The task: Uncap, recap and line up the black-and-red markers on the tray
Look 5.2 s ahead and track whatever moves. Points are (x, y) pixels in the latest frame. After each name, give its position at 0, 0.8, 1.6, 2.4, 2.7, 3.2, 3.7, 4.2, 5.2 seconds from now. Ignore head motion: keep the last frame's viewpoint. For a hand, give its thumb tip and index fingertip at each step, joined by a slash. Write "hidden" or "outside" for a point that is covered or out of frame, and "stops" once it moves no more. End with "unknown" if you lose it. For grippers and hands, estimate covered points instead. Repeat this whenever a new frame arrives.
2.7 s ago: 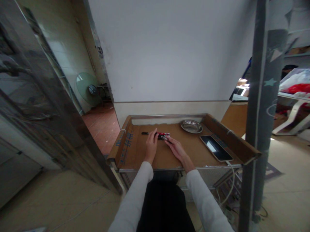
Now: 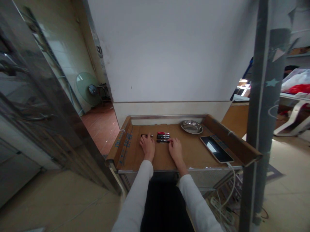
black marker: (147, 135) (163, 140) (164, 139) (163, 144) stops
left hand: (150, 139)/(150, 134) (164, 142)/(165, 140) (165, 141)/(165, 138) (165, 146)/(166, 145) (160, 146)/(163, 144) (162, 147)/(162, 145) (154, 140)/(156, 139) (151, 141)/(150, 137) (150, 142)/(150, 138)
right hand: (171, 142)/(167, 142) (169, 138)/(165, 139) (172, 139)/(169, 138) (175, 139)/(175, 138) (165, 143)/(166, 142) (166, 146)/(163, 144) (176, 143)/(173, 140) (178, 144)/(176, 138) (176, 143)/(175, 141)

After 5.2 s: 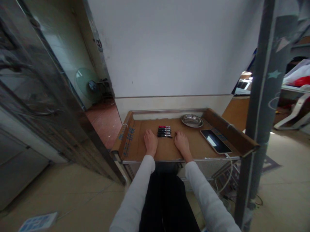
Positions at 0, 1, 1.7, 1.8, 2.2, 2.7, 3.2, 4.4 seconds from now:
black marker: (164, 136) (164, 135) (164, 134) (164, 134) (165, 133) (163, 133) (157, 132) (149, 130)
left hand: (151, 135)/(151, 132) (165, 139)/(164, 139) (165, 134)/(167, 134) (165, 134)/(168, 132) (163, 135)/(166, 133) (165, 136)/(166, 134) (162, 133)/(164, 131) (163, 136)/(164, 136)
right hand: (177, 137)/(176, 134) (170, 137)/(170, 138) (169, 134)/(167, 135) (168, 135)/(167, 135) (172, 133)/(170, 133) (174, 134)/(173, 134) (168, 138)/(167, 126) (170, 136)/(170, 136)

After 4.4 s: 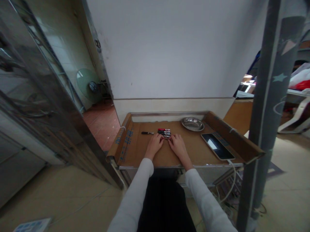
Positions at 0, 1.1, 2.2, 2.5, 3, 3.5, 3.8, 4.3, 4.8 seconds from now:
black marker: (164, 137) (164, 137) (163, 137) (163, 138) (148, 135) stops
left hand: (162, 140)/(164, 139) (165, 140)/(166, 140) (165, 140)/(166, 138) (165, 140)/(166, 138) (152, 136)/(153, 135) (151, 137)/(154, 133) (157, 137)/(160, 134) (162, 137)/(164, 136) (162, 138)/(165, 137)
right hand: (170, 140)/(170, 140) (168, 141)/(167, 141) (170, 140)/(168, 138) (171, 140)/(166, 137) (171, 139)/(167, 134) (171, 140)/(169, 136) (171, 138)/(171, 137) (169, 137)/(169, 137) (168, 138)/(168, 138)

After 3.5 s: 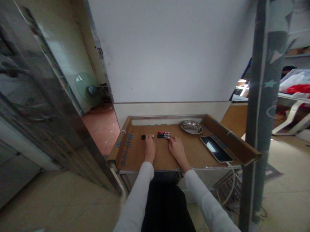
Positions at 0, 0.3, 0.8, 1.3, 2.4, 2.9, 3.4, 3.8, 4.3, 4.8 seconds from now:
black marker: (163, 137) (163, 137) (164, 137) (164, 138) (164, 139) (158, 137) (149, 139) stops
left hand: (151, 140)/(154, 137) (157, 140)/(160, 137) (162, 140)/(164, 139) (162, 141)/(165, 140) (164, 141)/(165, 139) (160, 139)/(160, 137) (152, 140)/(154, 137) (162, 139)/(163, 137) (166, 140)/(167, 140) (164, 138)/(168, 134)
right hand: (171, 143)/(169, 139) (171, 141)/(171, 140) (169, 140)/(169, 140) (168, 141)/(168, 141) (174, 140)/(172, 139) (170, 140)/(167, 132) (171, 141)/(170, 135) (171, 140)/(171, 139) (170, 140)/(170, 140) (169, 140)/(166, 139)

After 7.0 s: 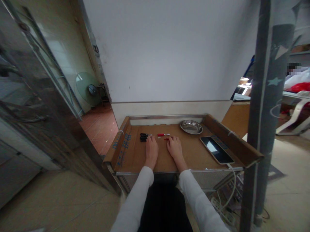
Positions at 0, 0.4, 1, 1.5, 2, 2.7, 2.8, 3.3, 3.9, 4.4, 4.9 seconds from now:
red marker: (164, 135) (164, 135) (164, 135) (163, 135) (165, 140) (162, 142) (158, 142) (147, 144) (146, 142) (147, 141) (152, 142)
left hand: (153, 142)/(156, 138) (159, 140)/(162, 139) (161, 140)/(164, 141) (163, 140)/(166, 140) (166, 141)/(167, 139) (163, 143)/(165, 142) (161, 142)/(163, 141) (149, 144)/(151, 140) (160, 146)/(163, 147) (148, 144)/(147, 141) (154, 143)/(154, 143)

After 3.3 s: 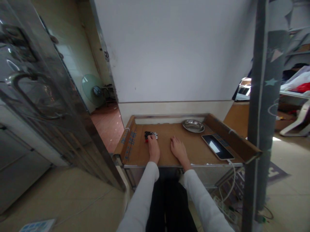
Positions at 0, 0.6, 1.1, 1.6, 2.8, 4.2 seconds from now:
red marker: (151, 140) (150, 139) (151, 138) (156, 138) (167, 130) (166, 133)
left hand: (153, 140)/(155, 137) (163, 142)/(166, 143) (152, 140)/(151, 138) (158, 140)/(157, 139) (164, 130)/(165, 127) (164, 134)/(165, 134)
right hand: (172, 142)/(171, 138) (172, 143)/(171, 138) (172, 141)/(171, 137) (171, 138)/(169, 136) (174, 132)/(173, 131) (171, 134)/(170, 135)

